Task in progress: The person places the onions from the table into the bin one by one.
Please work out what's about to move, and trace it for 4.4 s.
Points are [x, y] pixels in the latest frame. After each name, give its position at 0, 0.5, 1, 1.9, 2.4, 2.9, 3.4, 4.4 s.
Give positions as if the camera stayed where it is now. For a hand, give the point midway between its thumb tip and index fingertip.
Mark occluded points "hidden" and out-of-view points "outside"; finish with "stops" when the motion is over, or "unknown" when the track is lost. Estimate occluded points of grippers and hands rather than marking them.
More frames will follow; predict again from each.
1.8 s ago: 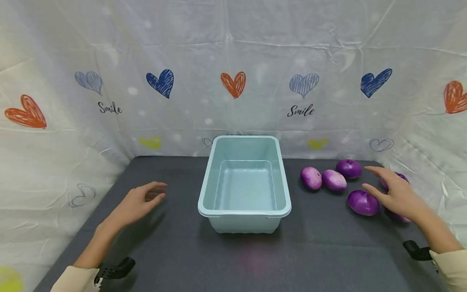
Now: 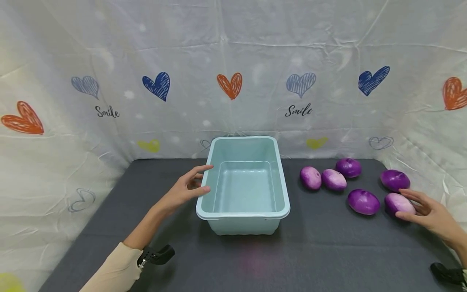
pale purple onion: [399, 206] [399, 206] [396, 206] [371, 179] [343, 168] [323, 160] [304, 150] [263, 208]
right hand: [378, 197] [378, 197] [372, 199] [350, 176] [326, 166] [307, 157] [288, 147] [265, 145]

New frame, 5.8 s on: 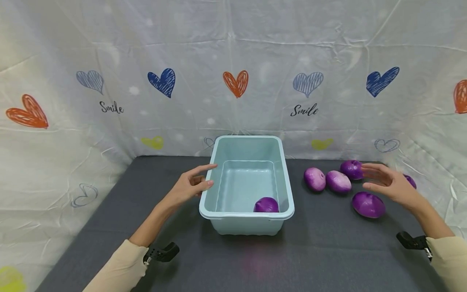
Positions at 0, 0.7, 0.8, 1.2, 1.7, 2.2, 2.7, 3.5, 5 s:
dark purple onion: [369, 205] [369, 205] [369, 205] [368, 205] [370, 199] [366, 185] [354, 180] [336, 168] [282, 151]
right hand: [345, 175] [354, 195] [353, 196] [350, 200] [353, 194] [350, 181] [339, 176] [321, 165] [269, 149]

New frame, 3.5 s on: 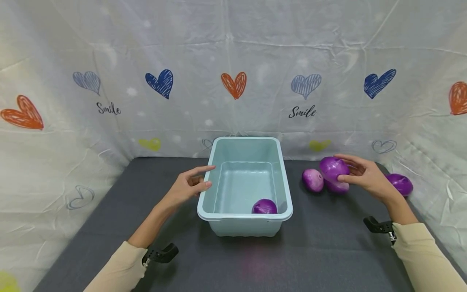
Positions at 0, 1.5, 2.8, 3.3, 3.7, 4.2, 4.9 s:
dark purple onion: [334, 170] [280, 153] [237, 189] stops
right hand: [319, 166] [267, 150] [307, 152] [341, 161] [370, 169] [373, 173] [372, 174]

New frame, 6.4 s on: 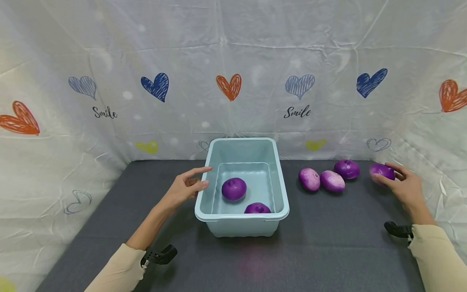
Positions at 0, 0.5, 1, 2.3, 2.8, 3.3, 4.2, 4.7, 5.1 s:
purple and white onion: [382, 174] [369, 167] [353, 165] [300, 154] [277, 156] [254, 185] stops
right hand: [360, 167] [350, 161] [336, 159] [283, 150] [262, 153] [258, 157] [308, 158] [333, 162] [334, 164]

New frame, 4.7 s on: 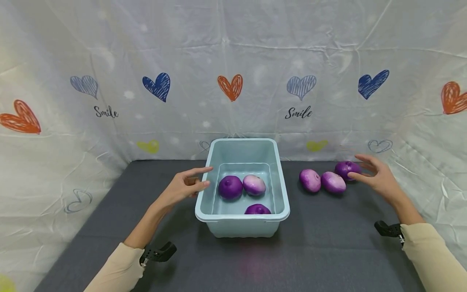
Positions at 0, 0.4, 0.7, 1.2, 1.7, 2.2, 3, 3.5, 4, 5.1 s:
purple and white onion: [347, 171] [347, 171] [347, 171] [348, 172] [353, 172] [357, 172] [344, 169] [332, 168] [311, 163] [272, 157]
right hand: [334, 163] [335, 165] [333, 165] [332, 167] [336, 167] [341, 168] [330, 166] [319, 165] [299, 160] [261, 154]

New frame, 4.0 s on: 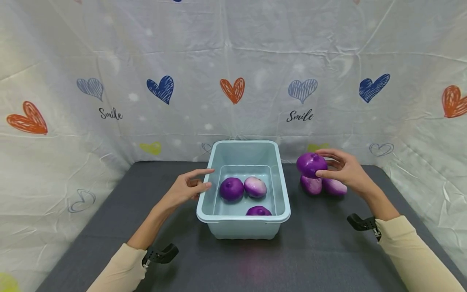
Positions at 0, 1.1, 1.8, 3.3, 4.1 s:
purple and white onion: [312, 165] [274, 158] [250, 198] stops
right hand: [300, 162] [262, 156] [272, 156] [318, 180] [319, 182]

